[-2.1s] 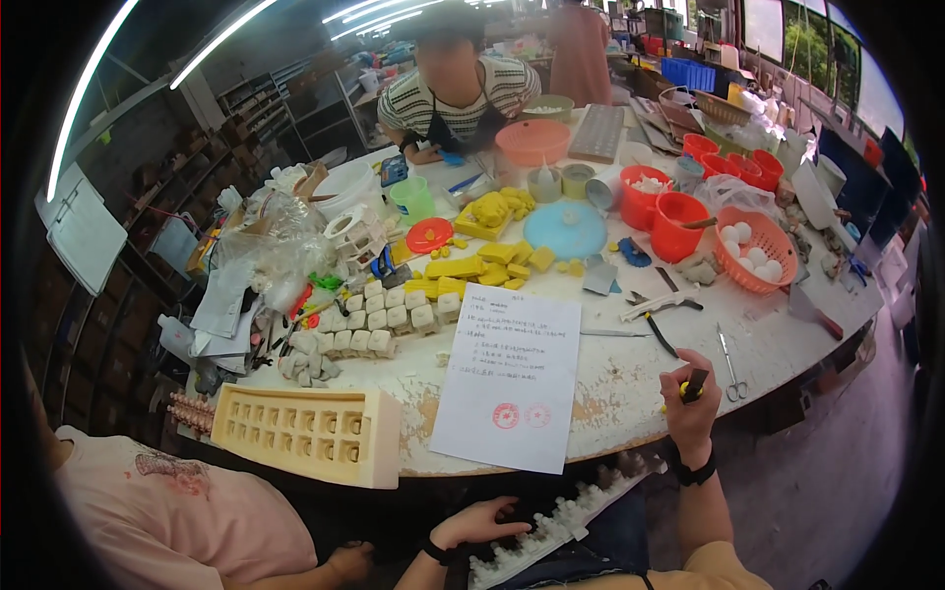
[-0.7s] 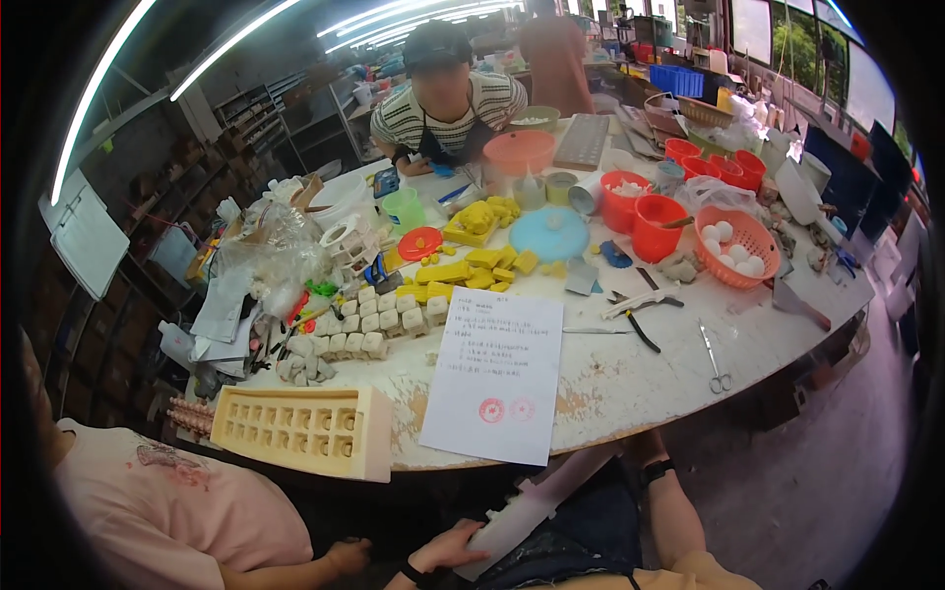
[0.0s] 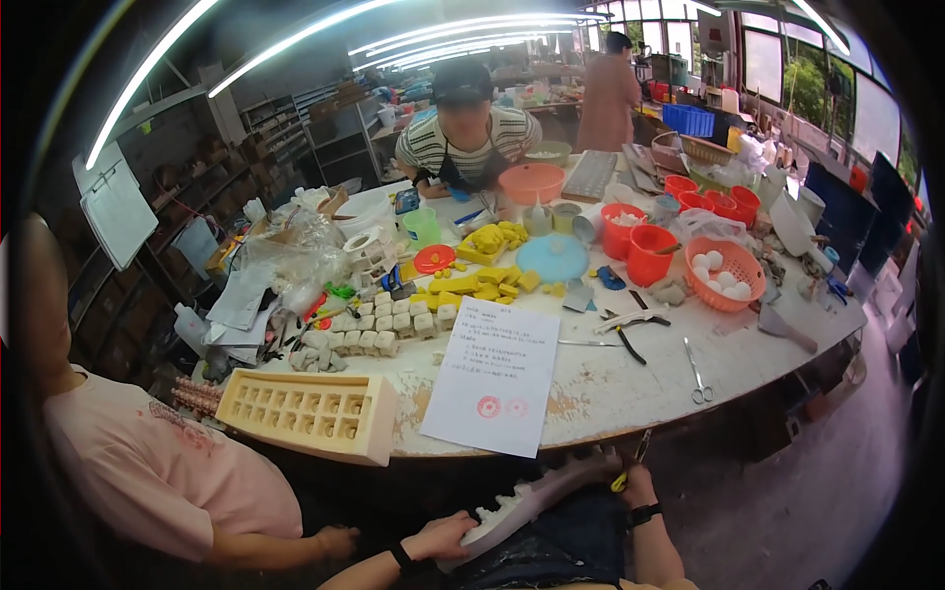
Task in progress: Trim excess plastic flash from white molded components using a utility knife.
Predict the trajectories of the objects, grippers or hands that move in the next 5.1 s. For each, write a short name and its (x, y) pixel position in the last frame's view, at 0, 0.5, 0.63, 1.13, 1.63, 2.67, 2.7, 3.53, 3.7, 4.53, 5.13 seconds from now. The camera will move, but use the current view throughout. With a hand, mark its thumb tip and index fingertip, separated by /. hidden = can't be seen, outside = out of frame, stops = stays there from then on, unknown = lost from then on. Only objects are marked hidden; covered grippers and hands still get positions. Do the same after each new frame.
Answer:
yellow utility knife: (631, 466) (654, 494) (659, 491) (735, 446) (676, 359) (674, 357) stops
handwritten paper sheet with red stamps: (493, 375) (493, 375) (493, 375) (493, 375) (491, 373) (489, 386) (489, 387) (488, 395) stops
left hand: (466, 553)/(473, 528) (464, 549)/(477, 528) (474, 554)/(476, 535) (441, 480)/(425, 454) (443, 454)/(416, 426) (432, 456)/(426, 449) (432, 457)/(427, 450) (436, 473)/(429, 467) (435, 473)/(429, 468) unknown
right hand: (621, 450)/(611, 450) (640, 495)/(635, 491) (641, 500)/(637, 497) (719, 435)/(715, 443) (655, 383)/(660, 391) stops

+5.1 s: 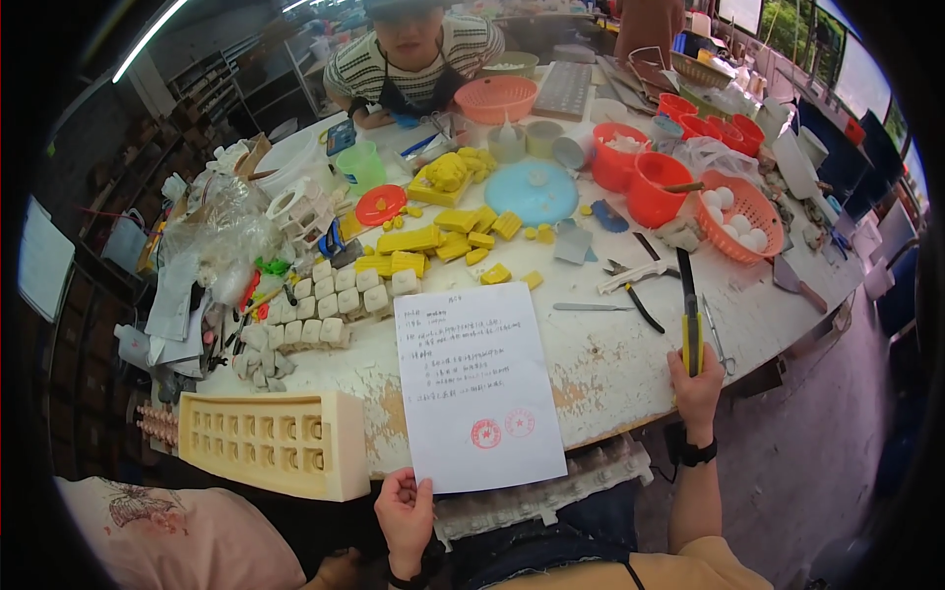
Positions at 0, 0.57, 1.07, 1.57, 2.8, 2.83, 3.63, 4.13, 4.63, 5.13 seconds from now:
yellow utility knife: (691, 319) (688, 319) (690, 319) (688, 319) (676, 321) (677, 321) (678, 322) (666, 319) (683, 319) (689, 328)
right hand: (673, 354)/(682, 359) (674, 354)/(682, 353) (674, 356)/(683, 355) (672, 356)/(682, 354) (687, 346)/(682, 356) (687, 346)/(682, 356) (690, 347)/(685, 351) (675, 347)/(678, 335) (699, 329)/(698, 317) (715, 326)/(716, 315)

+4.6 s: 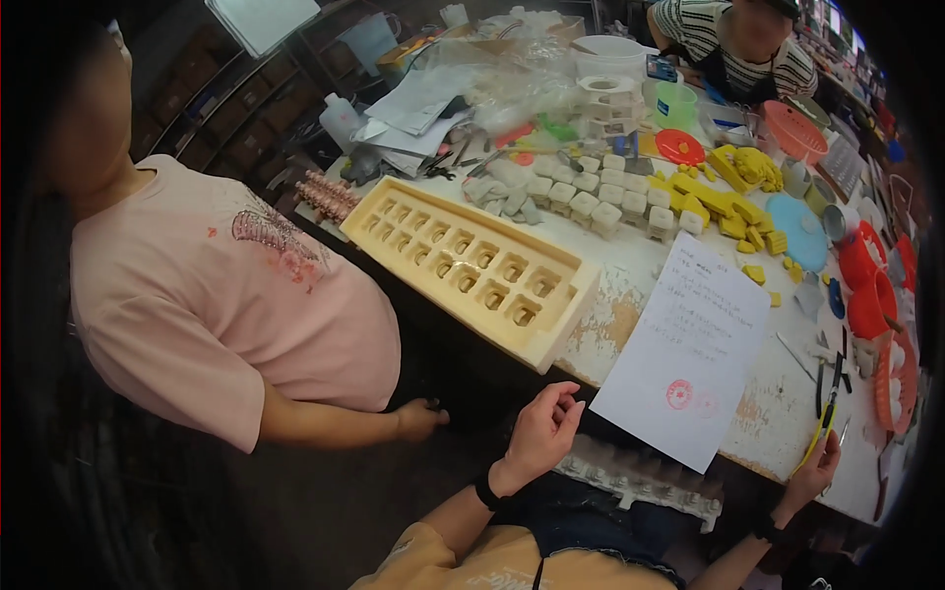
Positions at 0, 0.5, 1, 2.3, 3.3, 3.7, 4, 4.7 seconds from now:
black pen: (434, 404) (434, 404) (434, 404) (563, 422) (576, 429) stops
left hand: (580, 405)/(576, 387) (512, 415)/(525, 412) (438, 388)/(484, 376) (592, 459)/(596, 469) (598, 468)/(602, 477) stops
right hand: (823, 440)/(828, 431) (833, 447)/(838, 441) (821, 446)/(821, 445) (818, 441)/(809, 457) (820, 443)/(814, 445) (825, 448)/(820, 440) (825, 447)/(819, 440) (822, 449)/(815, 448)

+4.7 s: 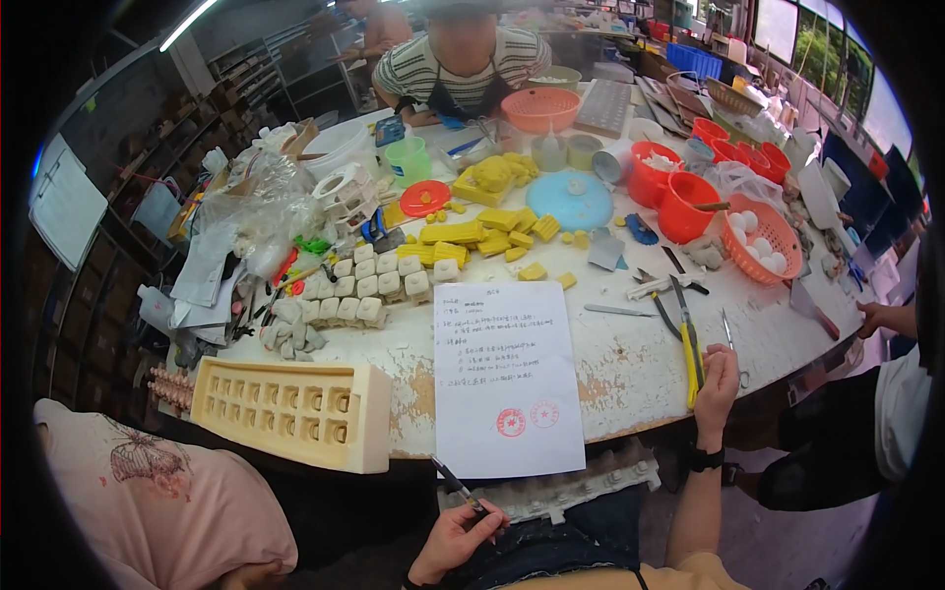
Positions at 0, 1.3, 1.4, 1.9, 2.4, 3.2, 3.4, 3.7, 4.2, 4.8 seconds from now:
black pen: (464, 493) (472, 490) (476, 488) (481, 483) (457, 488) (523, 376) (612, 310) (712, 247) (711, 215) (704, 212)
left hand: (496, 515)/(505, 520) (504, 519)/(512, 520) (507, 521)/(520, 517) (509, 517)/(519, 519) (497, 525)/(510, 520) (445, 475)/(442, 459) (438, 459)/(421, 448) (452, 456)/(429, 438) stops
right hand: (716, 357)/(709, 361) (705, 356)/(698, 368) (711, 355)/(704, 367) (674, 378)/(669, 389) (503, 503)/(459, 496) (535, 389)/(520, 383) (596, 321)/(605, 302) (702, 254)/(683, 233) (692, 208)/(674, 207) (685, 205)/(670, 204)

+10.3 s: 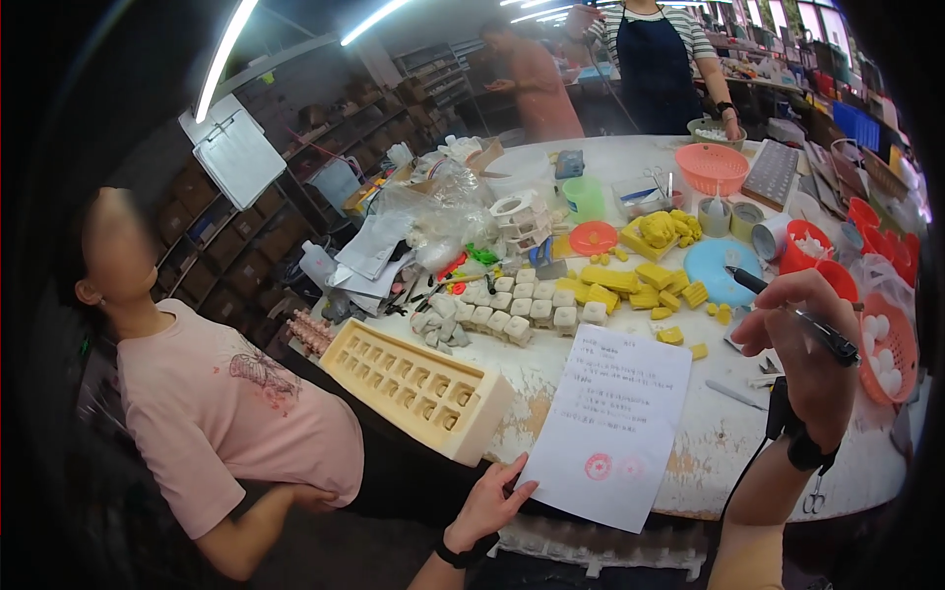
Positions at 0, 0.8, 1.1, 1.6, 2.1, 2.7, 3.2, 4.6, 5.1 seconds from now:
black pen: (796, 316) (796, 313) (793, 312) (792, 311) (812, 275) (804, 279) (797, 272) (788, 287) (784, 288)
right hand: (766, 308)/(768, 304) (765, 309)/(767, 304) (761, 307)/(764, 303) (763, 303)/(763, 303) (802, 284)/(792, 226) (784, 276)/(781, 229) (776, 279)/(773, 261) (748, 295)/(772, 299) (746, 293)/(769, 301)

